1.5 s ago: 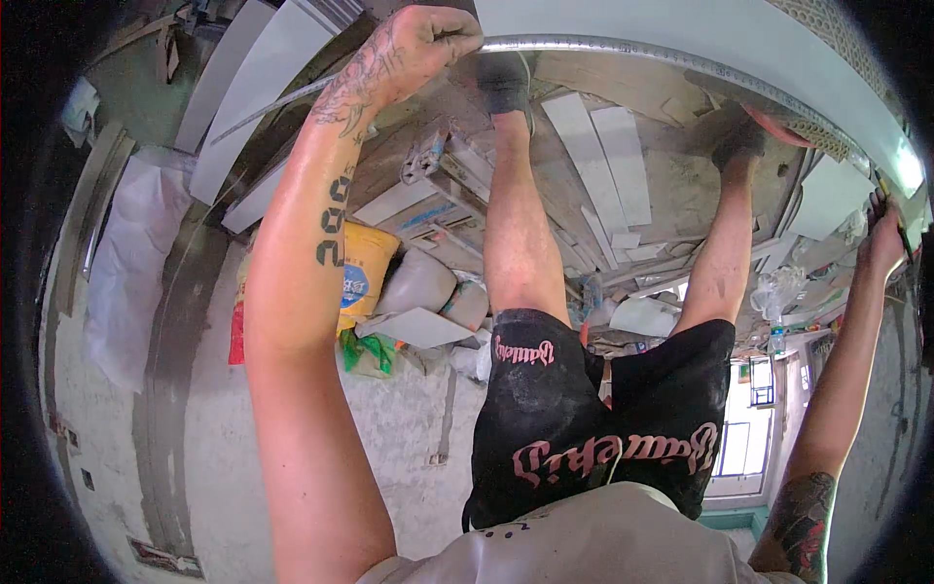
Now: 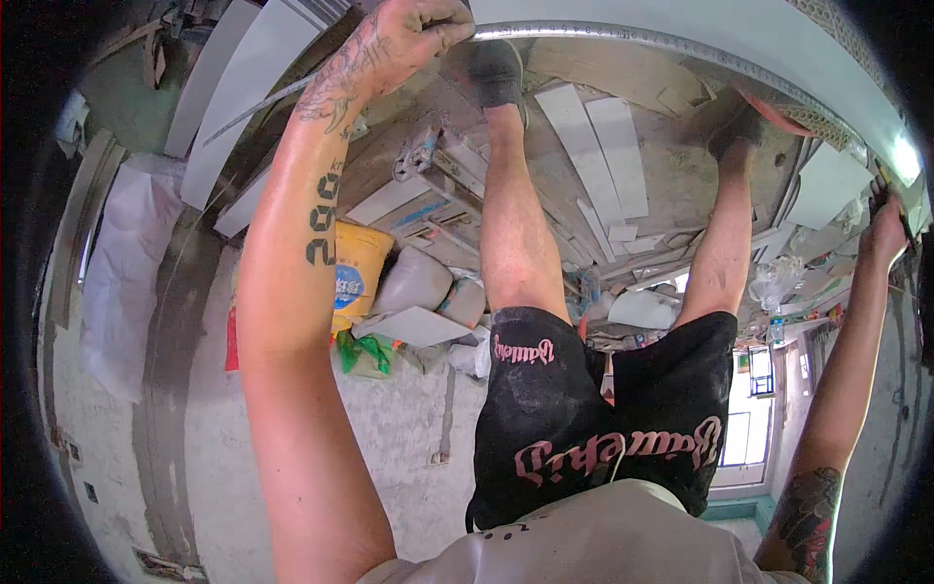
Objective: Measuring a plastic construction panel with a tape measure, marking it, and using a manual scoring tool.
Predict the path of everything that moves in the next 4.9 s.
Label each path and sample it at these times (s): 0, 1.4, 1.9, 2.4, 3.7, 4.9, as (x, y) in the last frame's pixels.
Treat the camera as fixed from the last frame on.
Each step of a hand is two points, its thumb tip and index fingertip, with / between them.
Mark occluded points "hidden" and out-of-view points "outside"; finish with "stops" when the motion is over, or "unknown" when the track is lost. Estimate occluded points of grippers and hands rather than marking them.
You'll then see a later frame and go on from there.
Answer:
steel measuring tape: (613, 31) (611, 38) (612, 42) (610, 39) outside outside
left hand: (470, 29)/(463, 28) (436, 38)/(422, 45) (433, 39)/(423, 48) (432, 38)/(423, 46) outside outside

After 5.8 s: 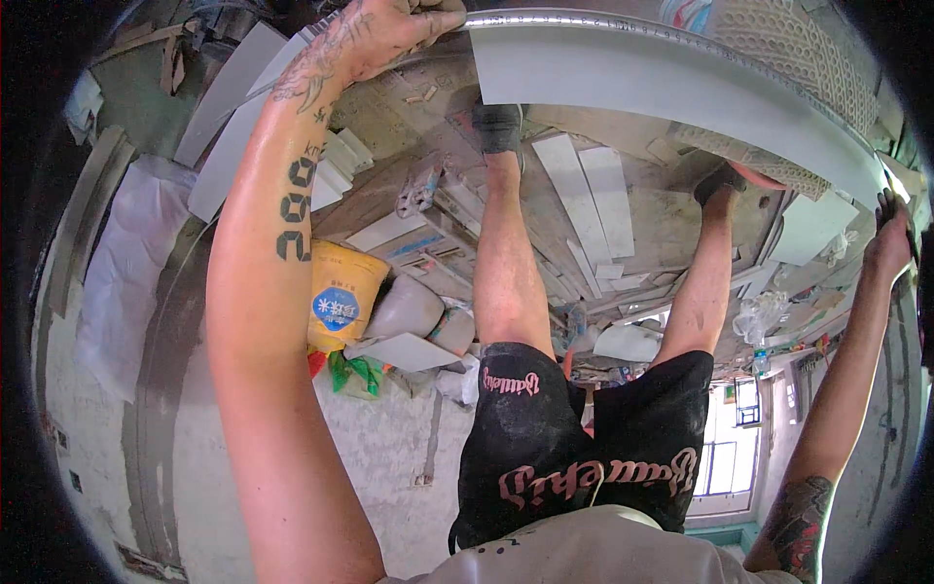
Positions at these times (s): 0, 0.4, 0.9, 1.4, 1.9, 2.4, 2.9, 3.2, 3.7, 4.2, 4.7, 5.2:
steel measuring tape: (606, 23) (608, 23) (605, 28) (624, 31) (617, 30) (622, 33) (614, 30) (604, 28) (606, 24) (609, 26) stops
yellow marking pen: (900, 209) (900, 205) (893, 216) (894, 217) (893, 215) (896, 219) (900, 229) (892, 205) stops
left hand: (464, 15)/(455, 23) (465, 12)/(452, 18) (433, 29)/(425, 31) (437, 23)/(432, 27) (428, 24)/(425, 29) (430, 25)/(428, 30) (457, 27)/(451, 22) (456, 27)/(450, 25) (460, 22)/(455, 18) (464, 18)/(456, 28) stops

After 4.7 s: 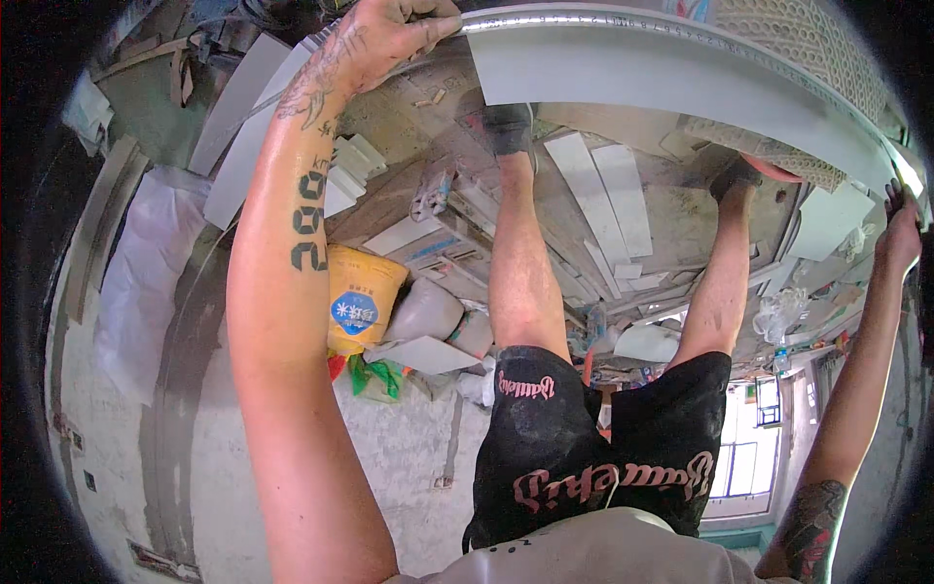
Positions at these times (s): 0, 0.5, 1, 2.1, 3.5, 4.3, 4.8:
steel measuring tape: (613, 20) (613, 25) (617, 33) (621, 52) (613, 82) (608, 93) (618, 145)
yellow marking pen: (908, 199) (908, 201) (908, 205) (905, 214) (895, 225) (888, 228) (856, 246)
left hand: (463, 20)/(454, 32) (463, 25)/(454, 33) (465, 33)/(457, 44) (464, 66)/(455, 60) (475, 90)/(470, 88) (473, 100)/(470, 94) (456, 164)/(451, 155)
right hand: (908, 190)/(900, 175) (907, 191)/(901, 176) (906, 194)/(900, 178) (894, 198)/(888, 187) (892, 215)/(886, 205) (883, 216)/(879, 206) (855, 234)/(855, 229)

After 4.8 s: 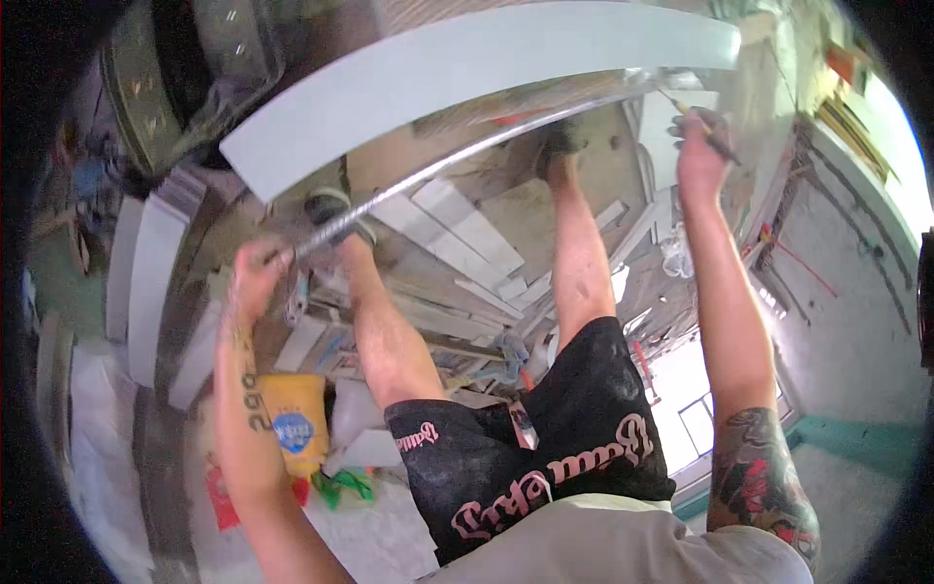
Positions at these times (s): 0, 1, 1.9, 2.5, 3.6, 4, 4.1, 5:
steel measuring tape: (423, 174) (652, 191) (549, 68) (583, 40) (611, 63) (683, 147) (678, 169) outside
yellow marking pen: (700, 128) (638, 257) (667, 248) (719, 171) (670, 172) (648, 185) (650, 192) (623, 184)
dark pen cap: hidden (604, 252) (492, 219) (553, 165) (563, 177) (579, 189) (581, 188) (590, 187)
left hand: (291, 255)/(288, 249) (615, 240)/(590, 228) (554, 223)/(537, 222) (616, 167)/(565, 161) (611, 184)/(576, 168) (591, 199)/(585, 175) (581, 208)/(585, 181) (450, 15)/outside
right hand: (693, 118)/(691, 114) (638, 264)/(635, 248) (658, 250)/(653, 246) (759, 166)/(735, 161) (702, 168)/(676, 166) (677, 175)/(656, 183) (670, 179)/(652, 189) (646, 170)/(636, 180)

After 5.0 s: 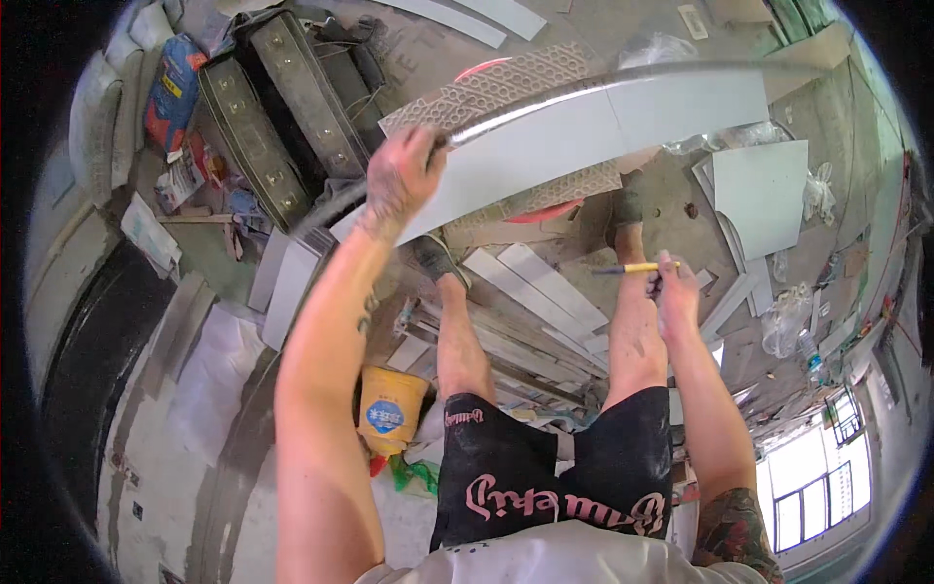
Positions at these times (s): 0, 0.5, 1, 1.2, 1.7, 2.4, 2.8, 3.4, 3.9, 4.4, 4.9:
long light grey panel: (533, 150) (533, 150) (533, 150) (541, 149) (567, 206) (698, 458) outside (844, 418) (785, 425) (679, 496) (632, 493)
steel measuring tape: (533, 104) (498, 85) (418, 111) (442, 118) (447, 132) (813, 451) hidden hidden hidden (920, 317) (865, 344)
yellow marking pen: (642, 267) (602, 152) (521, 92) (521, 92) (521, 92) hidden hidden hidden hidden hidden hidden
dark pen cap: (607, 270) (565, 125) (478, 104) (478, 104) (478, 104) hidden hidden hidden hidden hidden hidden
left hand: (449, 153)/(440, 134) (420, 129)/(407, 126) (378, 165)/(377, 162) (390, 179)/(387, 181) (377, 244)/(368, 252) outside/(285, 550) outside unknown
right hand: (666, 253)/(658, 263) (621, 163)/(618, 155) (593, 85)/(599, 60) (718, 115)/(728, 122) (765, 176)/(756, 171) (738, 535)/(734, 473) outside (824, 537)/(829, 509) (786, 516)/(791, 496) (698, 563)/(704, 546) (640, 540)/(641, 527)

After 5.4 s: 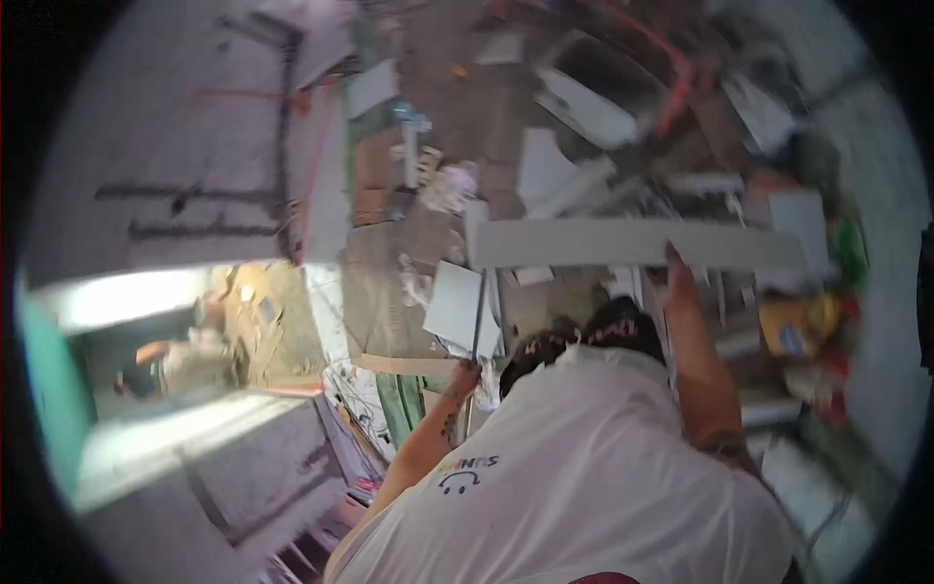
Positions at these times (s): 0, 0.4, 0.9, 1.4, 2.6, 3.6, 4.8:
long light grey panel: (649, 242) (662, 302) (660, 286) (645, 252) (636, 154) (569, 220) (604, 246)
steel measuring tape: (479, 314) (517, 325) (523, 300) (519, 237) (581, 241) hidden (543, 236)
left hand: (474, 366)/(472, 367) (506, 358)/(503, 365) (519, 369)/(516, 375) (513, 312)/(500, 310) (595, 218)/(592, 188) (529, 269)/(534, 242) (591, 263)/(599, 244)
right hand: (661, 244)/(656, 240) (663, 299)/(661, 295) (667, 288)/(663, 285) (661, 247)/(659, 243) (704, 243)/(710, 242) (707, 298)/(703, 302) (692, 244)/(691, 249)

